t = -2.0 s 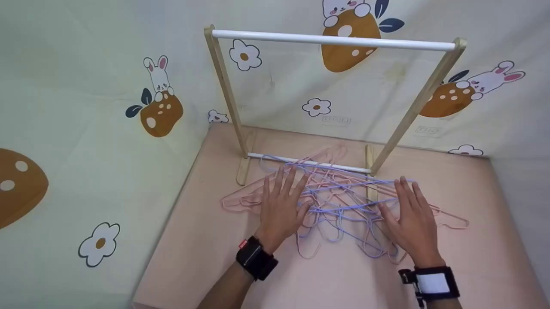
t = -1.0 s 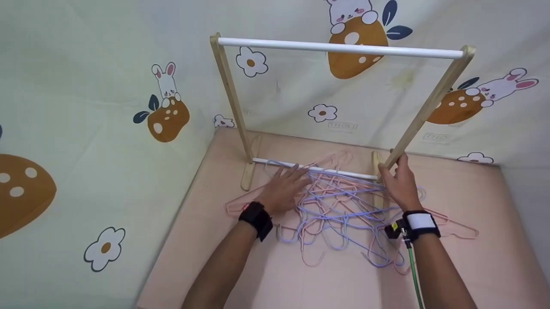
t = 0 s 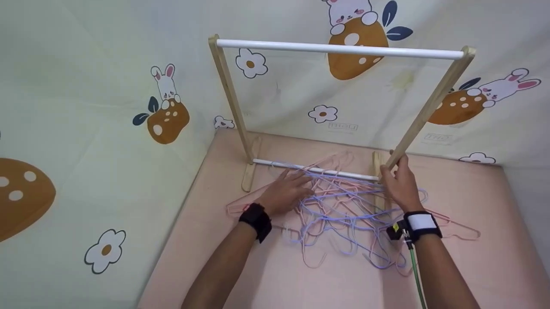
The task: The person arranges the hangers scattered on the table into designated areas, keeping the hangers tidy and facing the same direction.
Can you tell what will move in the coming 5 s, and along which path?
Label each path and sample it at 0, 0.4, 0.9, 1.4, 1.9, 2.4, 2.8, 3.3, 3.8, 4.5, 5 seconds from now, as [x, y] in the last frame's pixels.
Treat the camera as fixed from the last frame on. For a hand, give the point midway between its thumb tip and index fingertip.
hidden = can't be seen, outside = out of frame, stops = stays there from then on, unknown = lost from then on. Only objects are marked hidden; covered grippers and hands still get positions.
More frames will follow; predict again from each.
blue wire hanger: [349, 219] [349, 219] [349, 216] [346, 210] [328, 198] [323, 188] [331, 195] [344, 195] [336, 182] [284, 184] [255, 158]
left hand: [305, 196] [307, 197] [315, 202] [308, 200] [292, 191] [307, 177] [341, 181] [352, 179] [339, 169] [296, 153] [267, 143]

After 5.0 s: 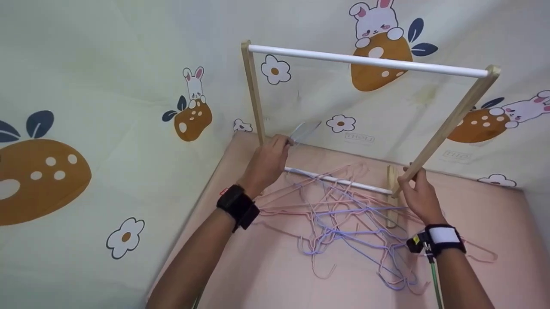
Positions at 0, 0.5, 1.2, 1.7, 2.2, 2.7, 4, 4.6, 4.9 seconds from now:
blue wire hanger: [273, 160] [257, 123] [250, 106] [252, 113] [252, 109] [257, 108] stops
left hand: [286, 147] [267, 106] [252, 75] [254, 85] [244, 90] [277, 122] [330, 230] [329, 230] [325, 229]

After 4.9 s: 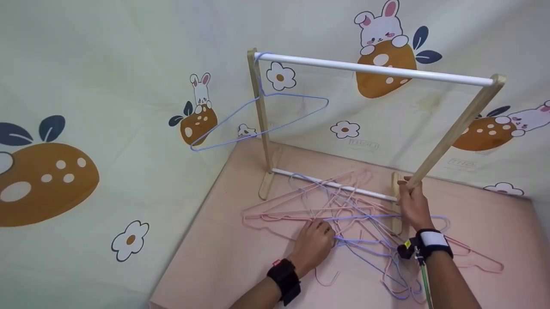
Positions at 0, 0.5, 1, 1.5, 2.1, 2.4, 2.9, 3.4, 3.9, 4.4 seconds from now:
blue notched hanger: [334, 221] [328, 226] [323, 231] [300, 237] [296, 234] [294, 226] [298, 211] [295, 215] [274, 173] [266, 138]
left hand: [329, 236] [318, 235] [307, 225] [306, 223] [306, 218] [306, 217] [301, 206] [300, 187] [286, 151] [271, 112]

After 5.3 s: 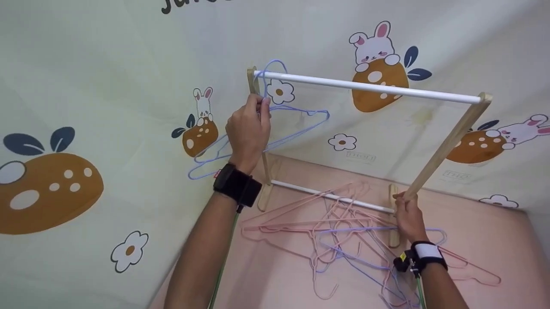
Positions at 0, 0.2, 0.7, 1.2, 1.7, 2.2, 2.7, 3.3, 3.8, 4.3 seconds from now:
left hand: [263, 104] [266, 107] [270, 110] [267, 108] [283, 119] [346, 181] [384, 252] [392, 276] [396, 283] [394, 281]

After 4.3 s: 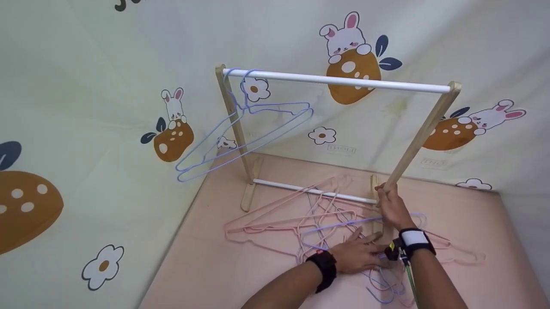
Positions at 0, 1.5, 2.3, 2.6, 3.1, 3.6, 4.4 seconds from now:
blue wire hanger: [366, 235] [339, 243] [318, 250] [319, 239] [303, 210] [290, 168] [263, 121]
left hand: [379, 270] [352, 268] [344, 258] [332, 232] [315, 202] [292, 160] [263, 100]

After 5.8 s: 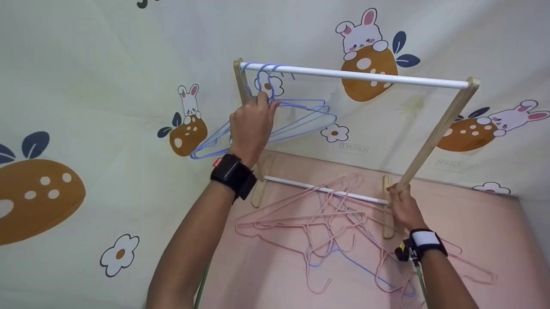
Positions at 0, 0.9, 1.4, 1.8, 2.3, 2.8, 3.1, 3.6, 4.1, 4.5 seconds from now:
blue wire hanger: [356, 258] [356, 258] [356, 258] [356, 258] [356, 260] [353, 259] [349, 263] [338, 263] [339, 259] [342, 254]
left hand: [268, 104] [337, 159] [368, 244] [362, 271] [356, 271] [356, 257] [352, 261] [341, 273] stops

